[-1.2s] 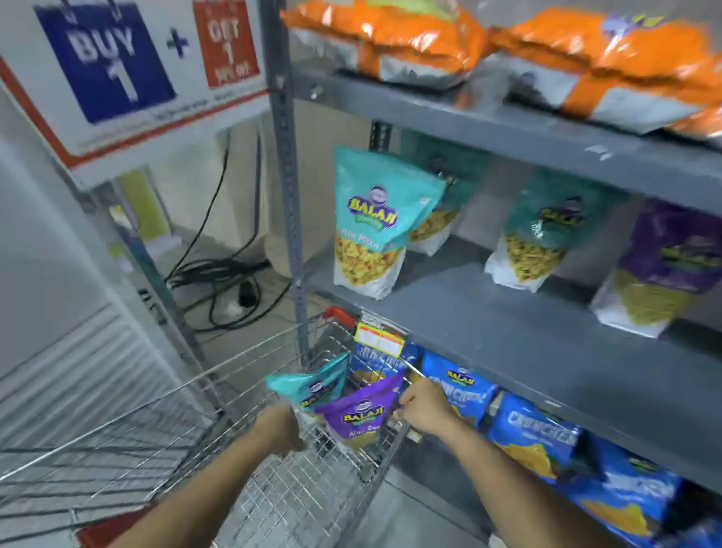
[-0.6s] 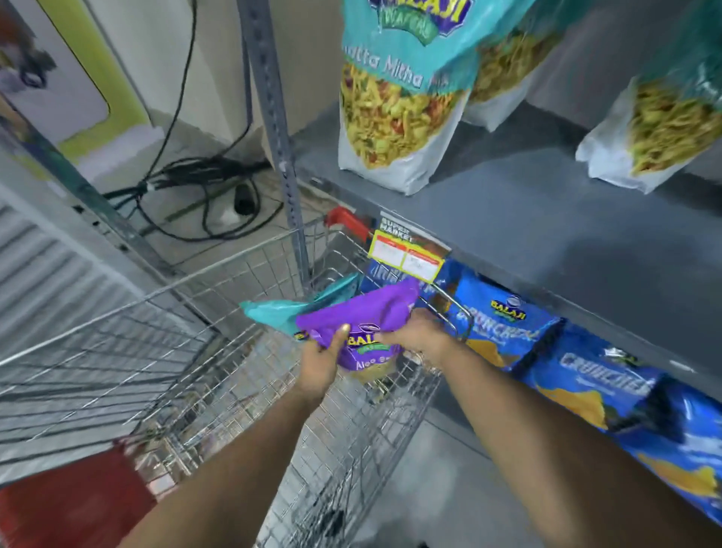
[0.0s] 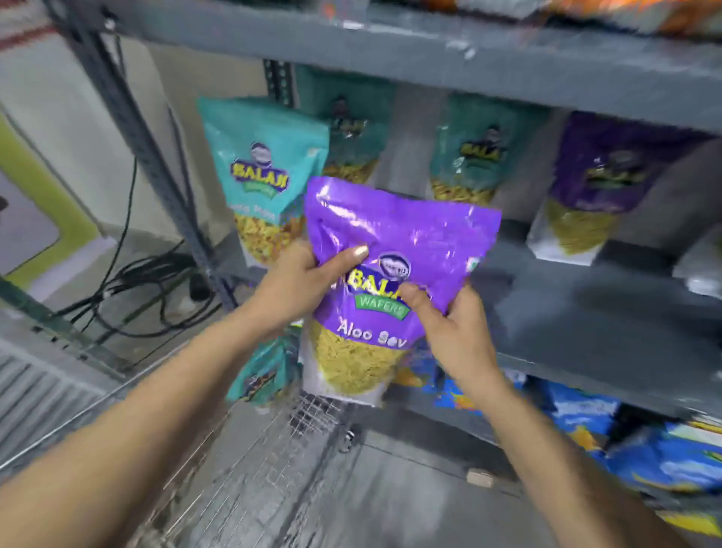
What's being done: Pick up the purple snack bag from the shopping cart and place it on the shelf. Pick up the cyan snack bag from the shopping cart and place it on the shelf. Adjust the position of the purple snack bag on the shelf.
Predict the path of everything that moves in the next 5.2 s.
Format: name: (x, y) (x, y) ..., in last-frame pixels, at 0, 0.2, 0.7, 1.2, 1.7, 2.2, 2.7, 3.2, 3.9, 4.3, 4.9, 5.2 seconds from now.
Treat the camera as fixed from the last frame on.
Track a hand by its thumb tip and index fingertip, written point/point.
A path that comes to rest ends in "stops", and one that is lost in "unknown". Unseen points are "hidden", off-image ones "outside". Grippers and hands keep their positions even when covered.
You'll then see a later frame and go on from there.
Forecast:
purple Aloo Sev snack bag: (378, 292) (507, 251) (660, 248) (655, 257) stops
cyan Khatta Mitha snack bag: (264, 373) (264, 373) (264, 373) (264, 373) (264, 373) (238, 377) (312, 291) (432, 209) (433, 209) (418, 223) stops
left hand: (362, 253)/(367, 267) (512, 196)/(499, 220) (685, 199)/(629, 223) (479, 291)/(474, 280) (226, 435)/(210, 428) (217, 369)/(220, 371) (284, 254)/(290, 259) (407, 184)/(405, 180) (396, 269)/(397, 244) (381, 281)/(384, 256) (394, 299)/(389, 291) (542, 324)/(526, 294)
right hand: (402, 290)/(406, 276) (545, 242)/(560, 220) (717, 238)/(711, 234) (619, 331)/(682, 313) (283, 396)/(301, 360) (256, 352)/(275, 368) (352, 259)/(388, 300) (465, 189)/(478, 219) (423, 283)/(440, 254) (409, 296)/(430, 261) (492, 324)/(514, 295) (628, 356)/(693, 329)

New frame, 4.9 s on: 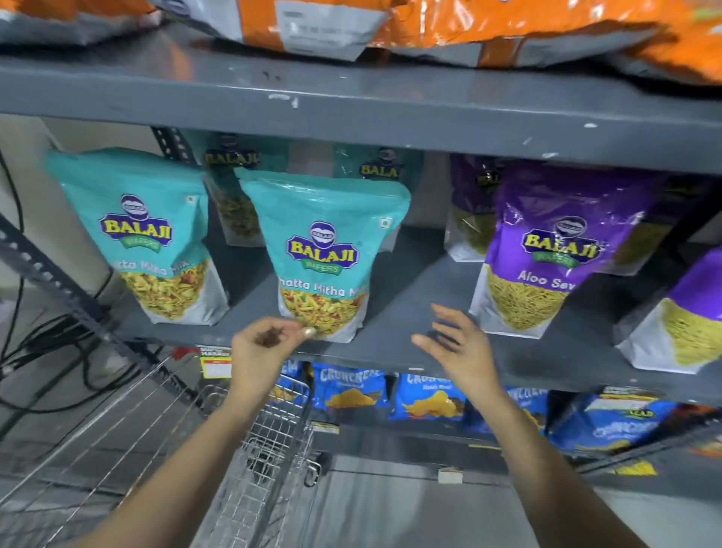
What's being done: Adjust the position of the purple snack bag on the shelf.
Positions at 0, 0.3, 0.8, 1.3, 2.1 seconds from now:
purple Aloo Sev snack bag: (553, 249) (553, 249) (534, 266) (544, 271) (536, 267)
left hand: (311, 335)/(304, 328) (460, 332)/(443, 304) (503, 329)/(490, 305) (494, 255)/(478, 228) (516, 332)/(467, 282)
right hand: (413, 342)/(430, 309) (539, 347)/(588, 311) (518, 345)/(531, 300) (614, 273)/(604, 251) (536, 341)/(540, 300)

